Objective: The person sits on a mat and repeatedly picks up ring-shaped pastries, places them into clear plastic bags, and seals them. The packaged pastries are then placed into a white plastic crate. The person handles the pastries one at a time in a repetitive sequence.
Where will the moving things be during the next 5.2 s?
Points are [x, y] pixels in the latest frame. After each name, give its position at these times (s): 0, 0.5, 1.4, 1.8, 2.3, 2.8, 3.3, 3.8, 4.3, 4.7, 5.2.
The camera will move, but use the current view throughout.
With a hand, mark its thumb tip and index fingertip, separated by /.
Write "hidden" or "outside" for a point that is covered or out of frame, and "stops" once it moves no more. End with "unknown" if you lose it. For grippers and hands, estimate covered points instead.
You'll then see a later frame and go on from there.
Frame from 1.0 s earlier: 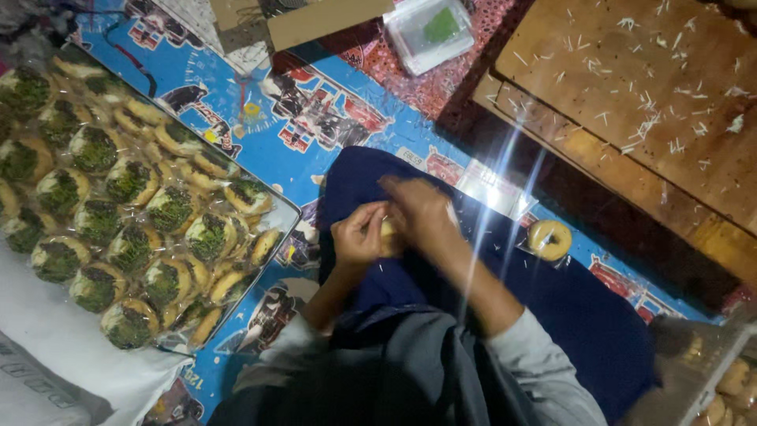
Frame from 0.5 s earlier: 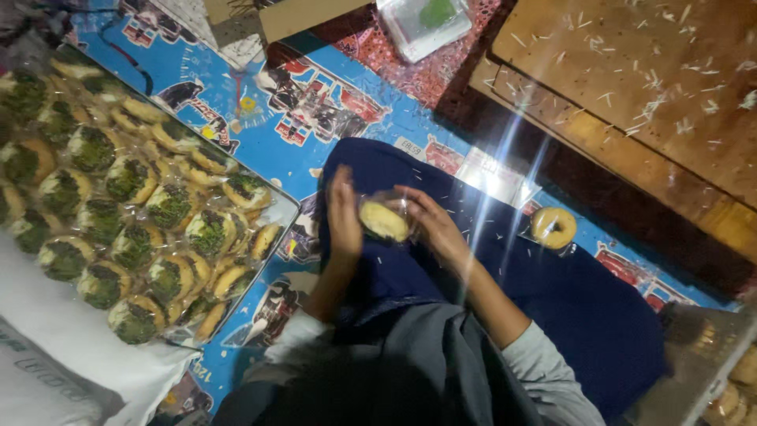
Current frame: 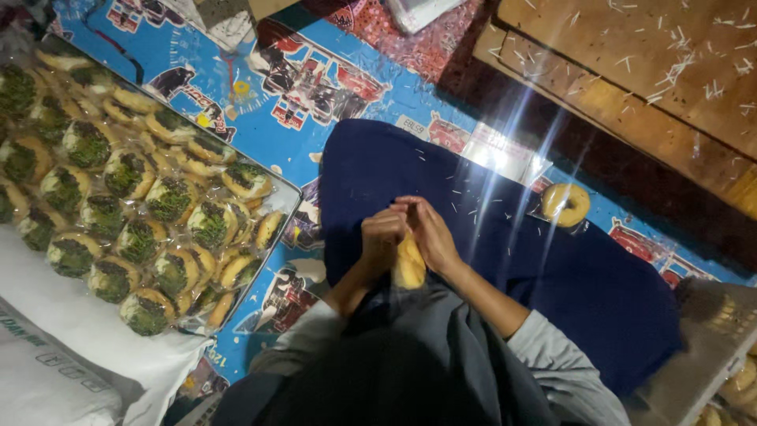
ring pastry in clear bag: [409, 260] [406, 267] [379, 220] [404, 182] [589, 200] [756, 285] outside outside outside outside hidden
ring pastry in clear bag: [565, 204] [565, 204] [565, 204] [565, 204] [656, 287] [747, 370] outside outside outside outside hidden
clear plastic bag with green logo: hidden hidden hidden hidden hidden [537, 149] [502, 132] [591, 160] [692, 213] outside [717, 52]
left hand: [392, 226]/[399, 235] [352, 219]/[402, 237] [350, 188]/[357, 188] [370, 189]/[369, 201] [558, 190]/[549, 192] [547, 184]/[543, 168] [481, 149]/[479, 147] [567, 181]/[585, 173] [709, 223]/outside [736, 217]/[754, 211] [712, 53]/[719, 23]
right hand: [424, 201]/[402, 198] [417, 288]/[406, 241] [404, 183]/[397, 187] [427, 187]/[429, 192] [585, 195]/[607, 196] [714, 292]/[718, 275] outside outside [697, 230]/[712, 216] [752, 201]/outside outside

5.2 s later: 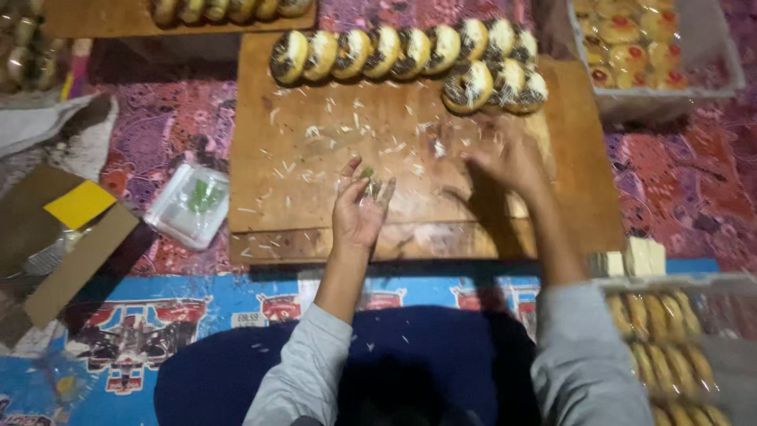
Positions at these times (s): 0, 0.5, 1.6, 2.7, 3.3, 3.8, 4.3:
ring pastry with chocolate and cheese topping: [468, 88] [447, 121] [313, 274] outside [209, 423] [226, 388] [382, 322]
clear plastic bag with green logo: [369, 183] [337, 170] [319, 278] outside [213, 417] [230, 386] [385, 320]
left hand: [366, 186]/[356, 169] [308, 169]/[330, 163] [349, 341]/[341, 331] outside [177, 401]/[192, 393] [202, 420]/outside [333, 306]/[334, 294]
right hand: [463, 166]/[478, 124] [442, 154]/[471, 102] [332, 295]/[345, 254] [259, 349]/[259, 334] [217, 377]/[215, 381] [270, 369]/[275, 368] [396, 297]/[403, 289]

